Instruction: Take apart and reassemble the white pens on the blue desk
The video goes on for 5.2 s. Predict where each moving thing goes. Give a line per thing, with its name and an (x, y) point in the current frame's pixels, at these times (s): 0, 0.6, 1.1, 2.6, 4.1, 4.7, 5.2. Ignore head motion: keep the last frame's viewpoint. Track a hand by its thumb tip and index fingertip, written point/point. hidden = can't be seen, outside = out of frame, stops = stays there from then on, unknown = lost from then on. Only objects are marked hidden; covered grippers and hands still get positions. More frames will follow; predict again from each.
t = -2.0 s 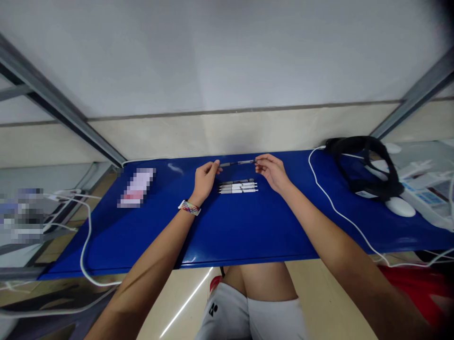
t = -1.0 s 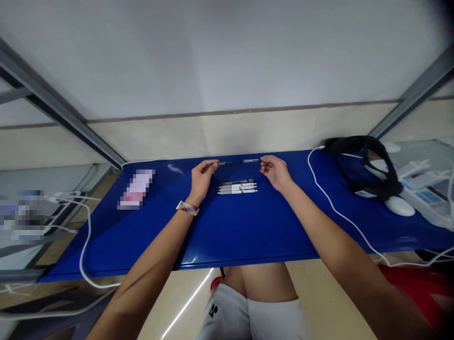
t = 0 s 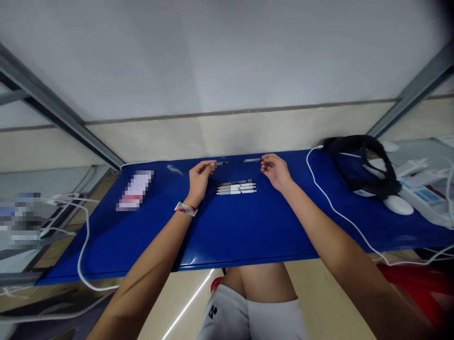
dark translucent pen: (221, 163) (221, 164) (222, 164) (222, 164) (234, 165) stops
left hand: (215, 163)/(216, 162) (215, 164)/(216, 162) (216, 164)/(217, 162) (216, 164)/(218, 162) (223, 167)/(222, 166) (222, 172)/(223, 164) (220, 168)/(223, 168)
right hand: (265, 161)/(266, 158) (265, 160)/(265, 157) (264, 161)/(264, 158) (264, 161)/(263, 158) (252, 164)/(252, 162) stops

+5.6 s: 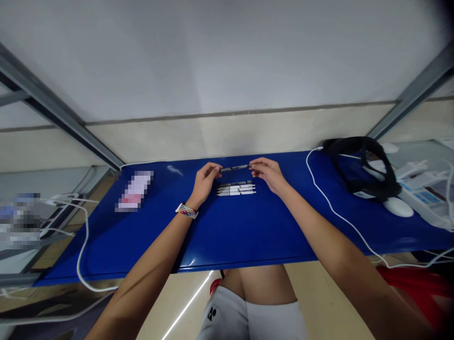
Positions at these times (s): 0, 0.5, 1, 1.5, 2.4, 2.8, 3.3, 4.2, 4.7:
right hand: (251, 165)/(252, 164) (251, 166)/(252, 163) (252, 165)/(253, 162) (252, 163)/(250, 159) (253, 163)/(251, 159) (255, 162)/(252, 160) (256, 161)/(250, 159) (259, 160)/(252, 158) (261, 161)/(255, 157)

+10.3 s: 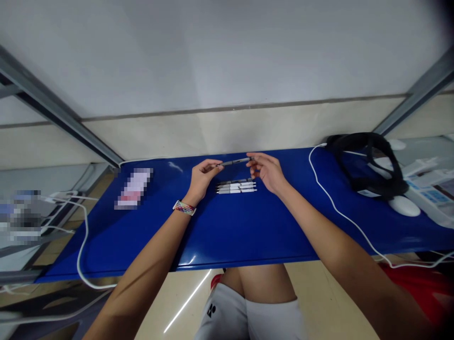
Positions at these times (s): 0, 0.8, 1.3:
dark translucent pen: (235, 161) (235, 177) (234, 179)
left hand: (224, 167)/(222, 163) (225, 177)/(227, 179) (225, 172)/(227, 172)
right hand: (254, 156)/(248, 156) (249, 176)/(245, 178) (247, 171)/(242, 169)

